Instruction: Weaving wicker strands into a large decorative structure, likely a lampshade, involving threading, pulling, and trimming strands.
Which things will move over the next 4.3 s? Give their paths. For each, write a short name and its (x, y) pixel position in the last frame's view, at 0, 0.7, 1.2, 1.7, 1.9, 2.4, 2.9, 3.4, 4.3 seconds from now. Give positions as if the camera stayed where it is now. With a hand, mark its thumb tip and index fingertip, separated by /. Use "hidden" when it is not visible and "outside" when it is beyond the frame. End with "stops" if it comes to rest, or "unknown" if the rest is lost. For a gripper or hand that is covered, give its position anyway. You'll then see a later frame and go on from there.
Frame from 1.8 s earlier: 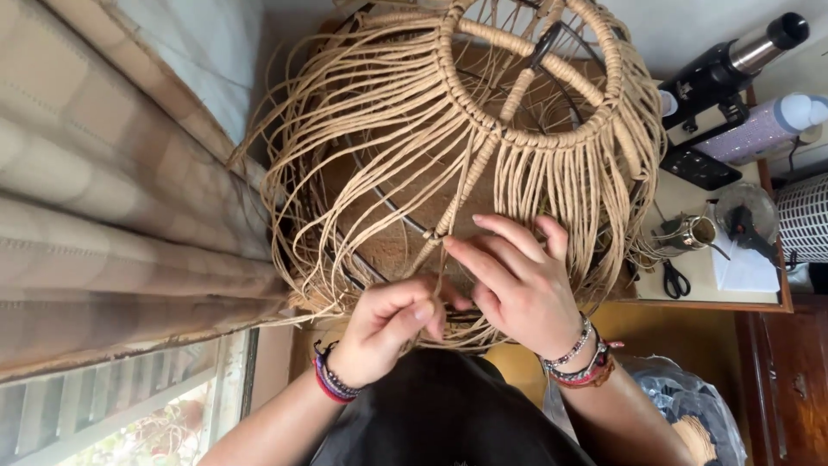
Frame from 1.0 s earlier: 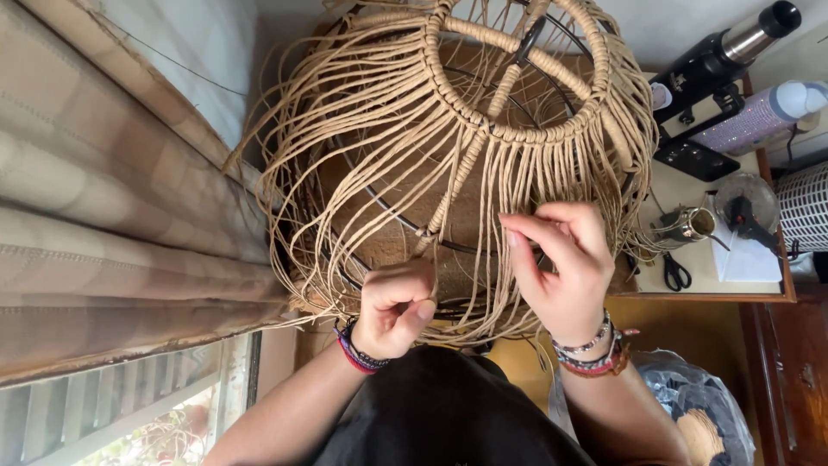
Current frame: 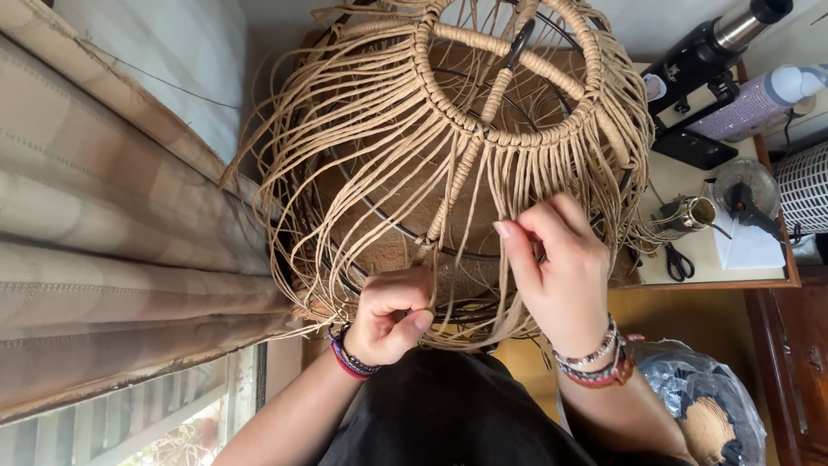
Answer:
long tan wicker weaving strand: (433, 278) (426, 280) (425, 280) (445, 278) (450, 272) (409, 277) (424, 285) (424, 272) (435, 276)
tan wicker strand: (466, 227) (466, 225) (462, 225) (488, 227) (489, 228) (468, 231) (475, 234) (477, 234) (482, 192)
left hand: (435, 309)/(414, 328) (414, 303)/(405, 328) (416, 303)/(404, 327) (452, 316)/(425, 330) (452, 308)/(442, 315) (391, 295)/(390, 324) (421, 312)/(431, 300) (414, 274)/(435, 304) (443, 298)/(442, 319)
right hand: (503, 222)/(519, 244) (453, 294)/(450, 292) (450, 293)/(447, 283) (493, 301)/(491, 290) (487, 302)/(495, 291) (439, 305)/(431, 287) (433, 280)/(436, 290) (434, 278)/(441, 295) (459, 250)/(456, 247)

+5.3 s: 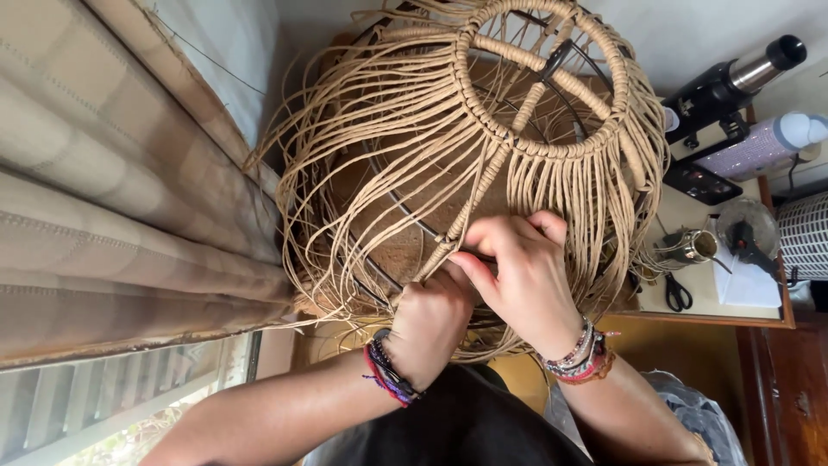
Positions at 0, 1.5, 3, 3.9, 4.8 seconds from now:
long tan wicker weaving strand: (437, 263) (526, 246) (544, 218) (477, 295) (464, 311)
tan wicker strand: (510, 185) (507, 206) hidden hidden hidden
left hand: (445, 281)/(444, 275) (456, 260)/(485, 261) (470, 307)/(450, 309) (465, 286)/(459, 319) (472, 290)/(475, 322)
right hand: (453, 253)/(472, 245) (613, 295)/(577, 287) (623, 317)/(580, 333) (476, 329)/(465, 317) (482, 375)/(462, 374)

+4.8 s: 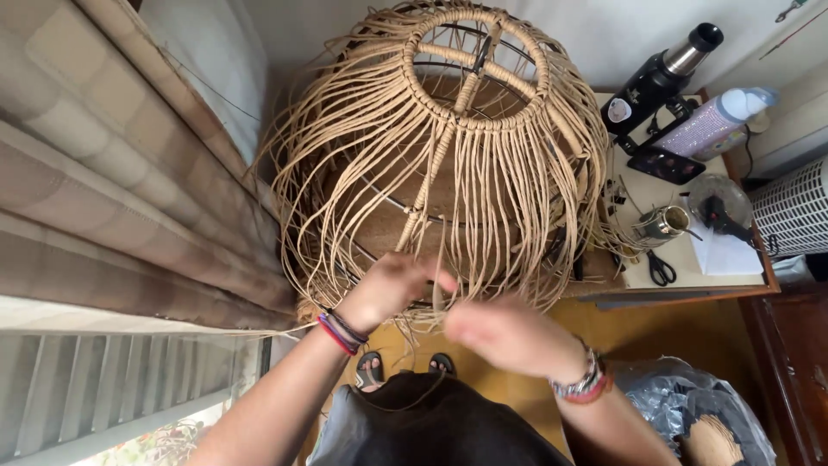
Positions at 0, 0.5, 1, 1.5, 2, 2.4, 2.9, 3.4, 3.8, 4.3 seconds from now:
long tan wicker weaving strand: (439, 278) (464, 261) (525, 241) (432, 251) (433, 283) (465, 193) (453, 249) (442, 244) (439, 284) (416, 243)
left hand: (443, 258)/(451, 289) (449, 282)/(449, 291) (429, 254)/(451, 285) (426, 245)/(418, 288) (417, 251)/(446, 279) (443, 276)/(437, 287) (441, 274)/(429, 295) (434, 255)/(425, 289) (445, 272)/(444, 293) (412, 254)/(424, 273)
right hand: (460, 332)/(442, 333) (493, 277)/(483, 317) (506, 232)/(495, 200) (457, 268)/(435, 257) (448, 342)/(457, 350) (502, 208)/(475, 197) (465, 249)/(437, 241) (452, 292)/(437, 261) (445, 312)/(440, 317) (445, 196)/(458, 196)

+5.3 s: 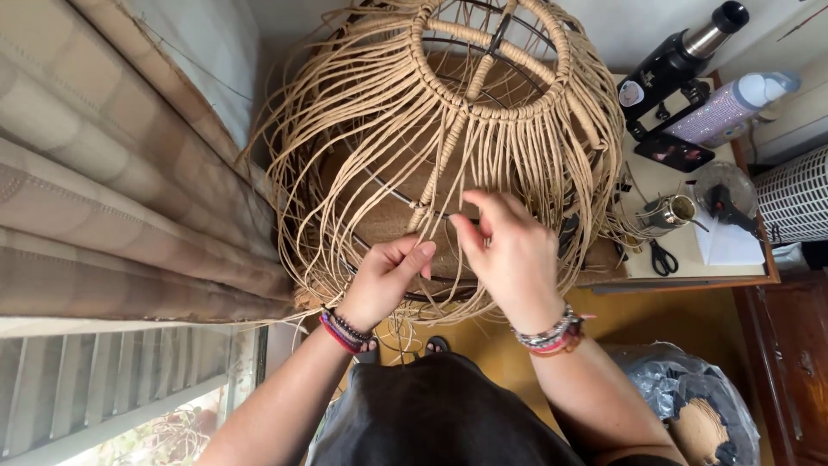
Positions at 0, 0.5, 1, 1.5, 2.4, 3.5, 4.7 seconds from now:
tan wicker strand: (453, 188) (447, 193) (443, 203) (448, 207) (437, 204) (440, 204) (442, 198)
left hand: (432, 243)/(434, 273) (427, 241)/(430, 274) (436, 242)/(437, 274) (427, 250)/(421, 284) (437, 259)/(426, 259) (429, 249)/(425, 260) (421, 250)/(417, 263)
right hand: (454, 216)/(463, 201) (447, 224)/(440, 219) (433, 249)/(435, 249) (436, 240)/(437, 254) (443, 250)/(438, 254) (484, 201)/(480, 195) (435, 226)/(443, 218)

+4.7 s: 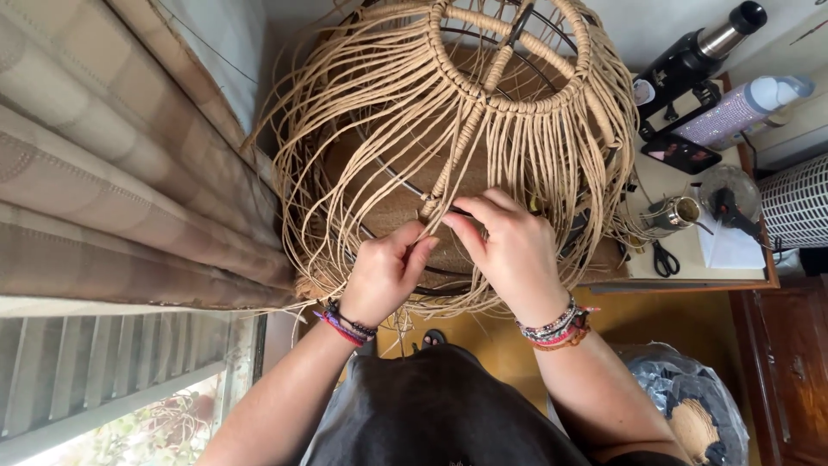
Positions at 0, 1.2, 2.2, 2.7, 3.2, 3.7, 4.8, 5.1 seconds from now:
long tan wicker weaving strand: (428, 227) (429, 225) (435, 249) stops
left hand: (430, 242)/(425, 255) (445, 262)/(442, 280) (430, 265)/(433, 291) (430, 265)/(434, 288) (420, 264)/(423, 290) (422, 264)/(426, 289) stops
right hand: (446, 218)/(454, 210) (453, 211)/(456, 212) (484, 190)/(503, 186) (507, 179)/(506, 185) (468, 245)/(446, 252) (462, 230)/(483, 221) (443, 254)/(437, 239) (429, 261)/(423, 244)

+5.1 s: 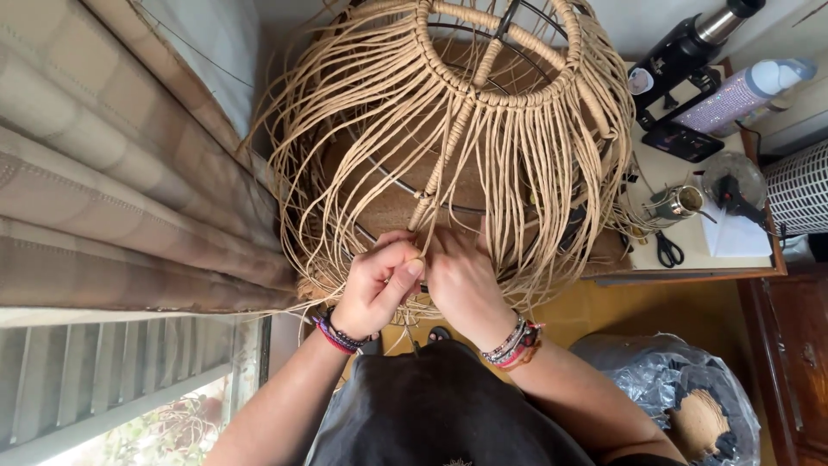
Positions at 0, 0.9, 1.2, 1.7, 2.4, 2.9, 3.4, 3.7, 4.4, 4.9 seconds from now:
right hand: (426, 258)/(420, 242) (444, 259)/(461, 234) (435, 253)/(436, 246) (437, 247)/(443, 254) (447, 252)/(454, 257) (448, 251)/(454, 256) (449, 253)/(452, 256) (450, 250)/(452, 254) (447, 253)/(451, 256) (443, 249)/(448, 221)

